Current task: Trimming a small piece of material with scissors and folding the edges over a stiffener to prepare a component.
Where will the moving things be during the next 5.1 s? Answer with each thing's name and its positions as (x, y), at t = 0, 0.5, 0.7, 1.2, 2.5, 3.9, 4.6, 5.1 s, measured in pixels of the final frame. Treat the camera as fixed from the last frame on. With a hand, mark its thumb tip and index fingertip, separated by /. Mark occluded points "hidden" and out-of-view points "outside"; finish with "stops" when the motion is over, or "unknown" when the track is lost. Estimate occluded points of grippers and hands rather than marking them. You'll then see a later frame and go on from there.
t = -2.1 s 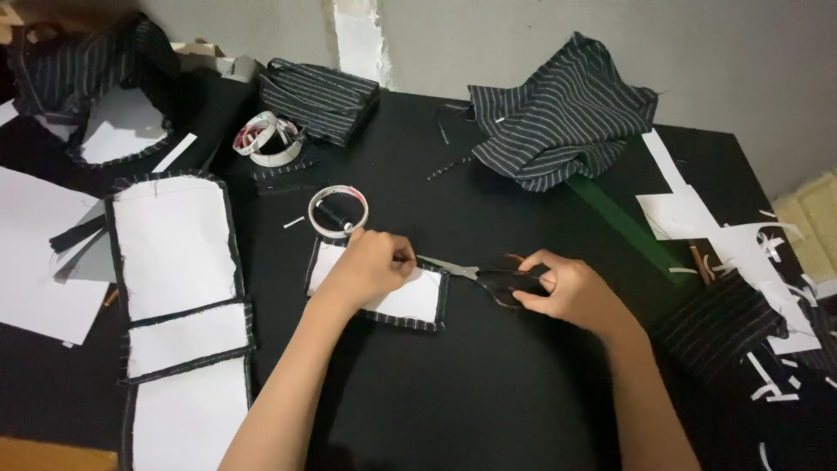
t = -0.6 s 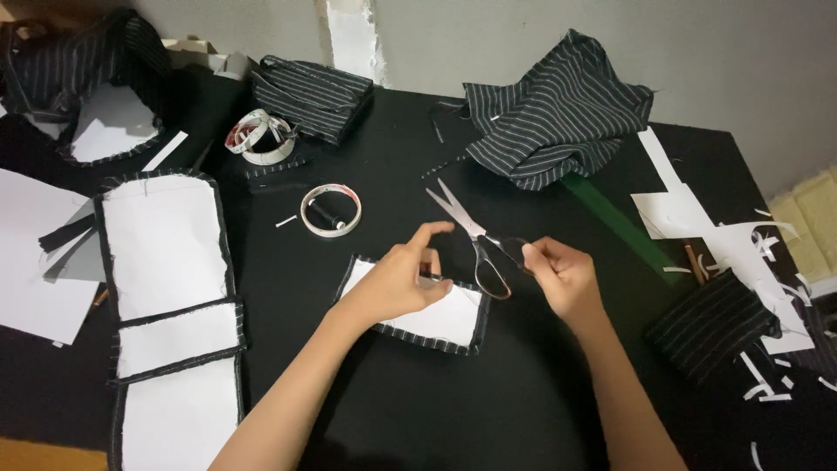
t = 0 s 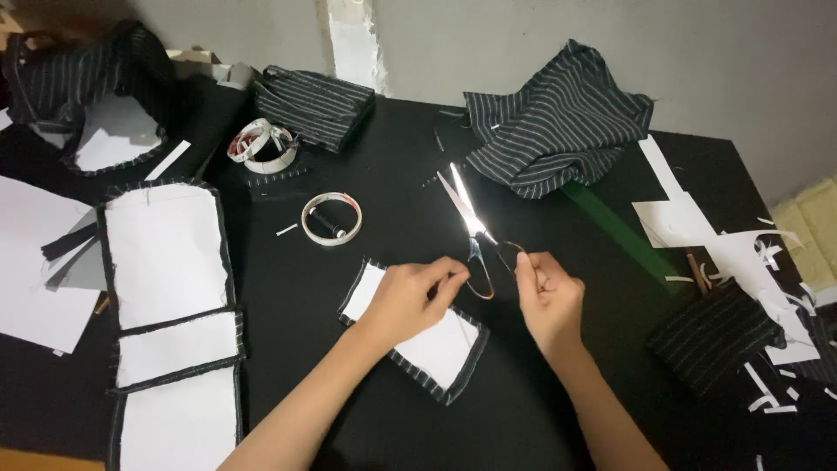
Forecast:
black-handled scissors: (479, 233) (515, 215) (537, 212) (591, 219) (665, 246) stops
small white stiffener panel edged with pinstriped fabric: (415, 330) (418, 335) (417, 335) (379, 294) (429, 285) (448, 298) (437, 289) (369, 244)
left hand: (461, 280)/(464, 278) (464, 283)/(466, 289) (465, 284)/(467, 292) (405, 261)/(409, 265) (445, 260)/(447, 255) (472, 280)/(472, 276) (465, 272)/(463, 271) (382, 216)/(382, 213)
right hand: (524, 257)/(518, 273) (555, 251)/(538, 269) (568, 248)/(545, 271) (625, 242)/(611, 258) (513, 269)/(511, 298) (486, 283)/(485, 281) (478, 285)/(474, 293) (496, 279)/(480, 264)

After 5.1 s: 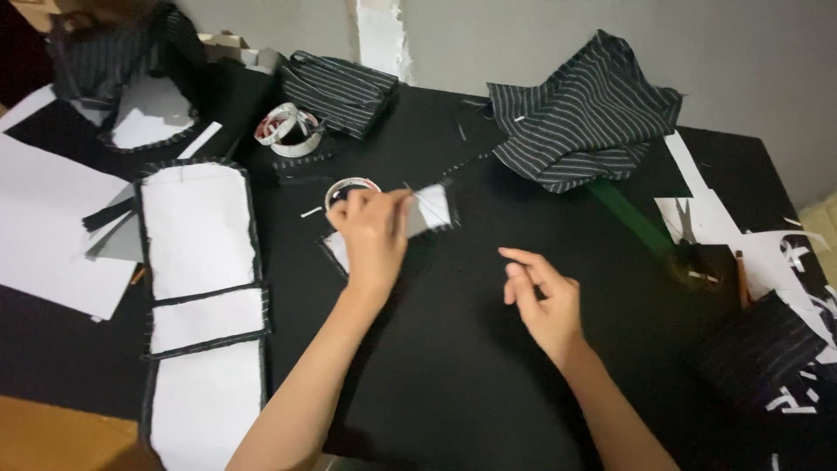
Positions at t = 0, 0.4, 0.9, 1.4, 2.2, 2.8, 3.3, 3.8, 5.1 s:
small white stiffener panel edged with pinstriped fabric: (391, 228) (364, 216) (463, 287) (426, 257) (429, 266) (447, 277) (446, 282) (446, 286) (441, 273)
sewing needle with black thread: (494, 261) (495, 265) (497, 270) hidden hidden (476, 247) (474, 253) (473, 256) hidden
left hand: (405, 201)/(405, 198) (377, 186)/(376, 187) (494, 277)/(493, 281) (455, 241)/(454, 245) (452, 244)/(456, 244) (468, 253)/(473, 252) (468, 261)/(473, 259) (472, 262)/(474, 260) (472, 252)/(472, 254)
right hand: (515, 266)/(500, 251) (583, 236)/(540, 239) (504, 272)/(499, 271) (730, 245)/(732, 250) (544, 213)/(540, 203) (483, 254)/(481, 247) (483, 253)/(478, 255) (478, 258)/(476, 258) (484, 253)/(482, 256)

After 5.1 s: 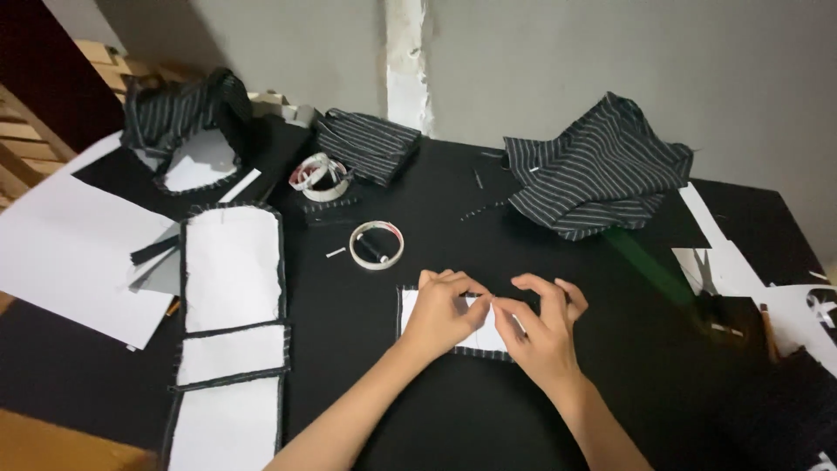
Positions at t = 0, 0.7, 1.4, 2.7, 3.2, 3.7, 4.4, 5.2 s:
small white stiffener panel edged with pinstriped fabric: (458, 322) (433, 283) (474, 321) (474, 313) (438, 281) (420, 251) (469, 322) (458, 315)
left hand: (489, 302)/(488, 304) (437, 260)/(445, 259) (490, 299)/(489, 298) (498, 295)/(495, 294) (456, 265)/(455, 265) (409, 232)/(412, 233) (489, 301)/(492, 303) (479, 291)/(484, 295)
right hand: (501, 303)/(498, 306) (753, 290)/(761, 271) (507, 304)/(503, 301) (509, 307)/(504, 312) (508, 309)/(491, 302) (598, 277)/(558, 271) (636, 283)/(626, 284) (667, 269)/(679, 257)

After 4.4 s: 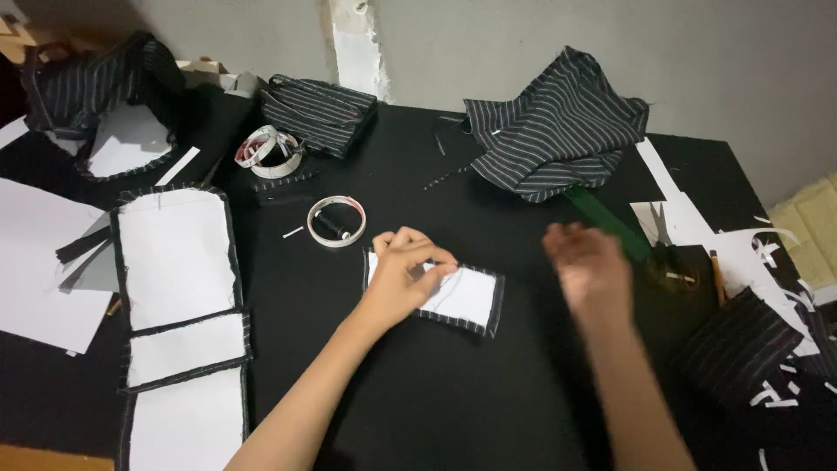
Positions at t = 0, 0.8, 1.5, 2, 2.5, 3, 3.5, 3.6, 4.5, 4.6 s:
small white stiffener panel edged with pinstriped fabric: (434, 290) (423, 284) (433, 294) (434, 295) (433, 300) (434, 304) (441, 309) (443, 303) (430, 286) (431, 287)
left hand: (454, 267)/(456, 269) (443, 259)/(448, 262) (453, 271)/(459, 270) (454, 273)/(458, 270) (455, 279)/(460, 276) (455, 282)/(457, 275) (466, 288)/(463, 277) (460, 282)/(460, 271) (447, 262)/(447, 261) (450, 264)/(450, 263)
right hand: (596, 238)/(587, 240) (625, 223)/(635, 210) (467, 262)/(464, 264) (466, 261)/(464, 262) (466, 266)/(463, 270) (467, 272)/(462, 277) (466, 282)/(464, 231) (472, 270)/(471, 231) (454, 263)/(451, 258) (456, 262)/(454, 267)

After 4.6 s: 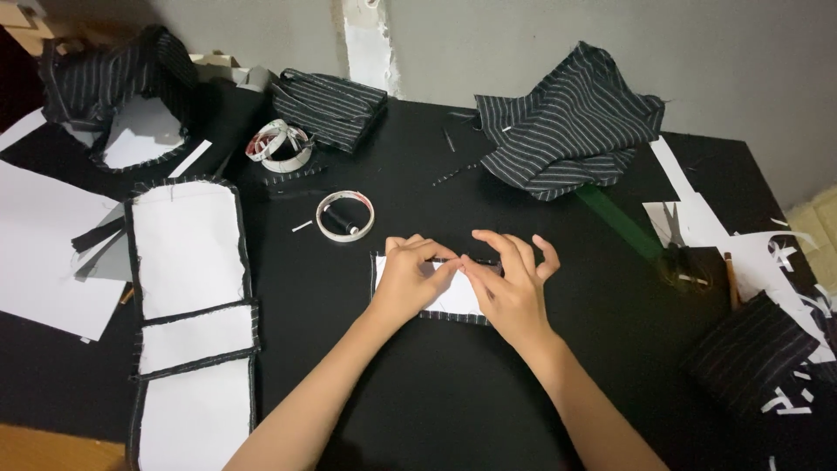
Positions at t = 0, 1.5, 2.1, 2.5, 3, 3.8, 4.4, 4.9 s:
small white stiffener panel edged with pinstriped fabric: (438, 287) (444, 276) (392, 231) (322, 213) (433, 245) (435, 255) (448, 274) (452, 278)
left hand: (458, 264)/(458, 263) (465, 256)/(460, 251) (422, 224)/(412, 229) (328, 182)/(329, 199) (453, 245)/(453, 238) (454, 245)/(453, 242) (469, 254)/(465, 247) (474, 259)/(473, 257)
right hand: (464, 261)/(463, 266) (468, 265)/(466, 259) (559, 236)/(561, 234) (704, 255)/(714, 262) (513, 253)/(506, 253) (523, 242)/(525, 245) (479, 264)/(473, 253) (480, 265)/(476, 258)

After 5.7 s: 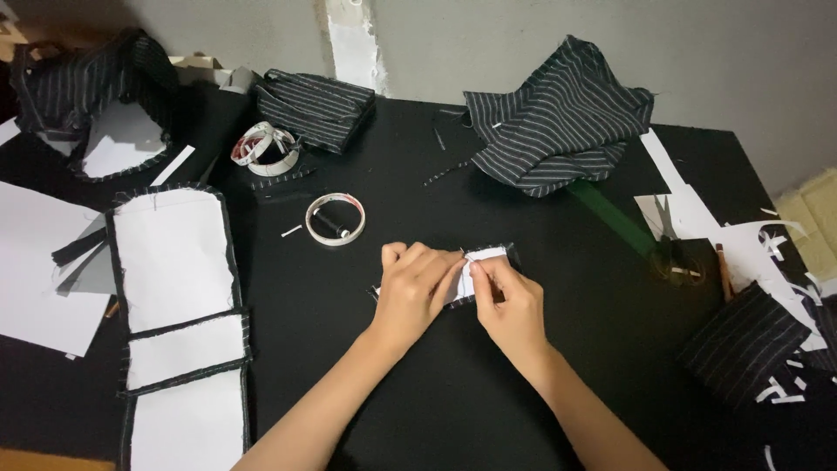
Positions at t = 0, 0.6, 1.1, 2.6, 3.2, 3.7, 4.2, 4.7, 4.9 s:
small white stiffener panel edged with pinstriped fabric: (446, 281) (401, 238) (450, 298) (448, 287) (450, 288) (442, 293) (451, 312) (455, 329) (452, 326)
sewing needle with black thread: (467, 258) hidden hidden (474, 273) (472, 279) (470, 285) (468, 283) hidden hidden
left hand: (464, 262)/(466, 260) (396, 218)/(402, 224) (465, 267)/(467, 278) (460, 271)/(467, 276) (464, 276)/(472, 280) (465, 285)/(464, 292) (467, 287)/(464, 287) (474, 301)/(475, 296) (472, 299)/(472, 295)
right hand: (474, 265)/(471, 280) (548, 233)/(564, 206) (491, 254)/(484, 254) (485, 271)/(481, 271) (486, 272)/(479, 279) (483, 276)/(476, 287) (476, 282)/(473, 288) (480, 291)/(475, 255) (475, 293)/(470, 265)

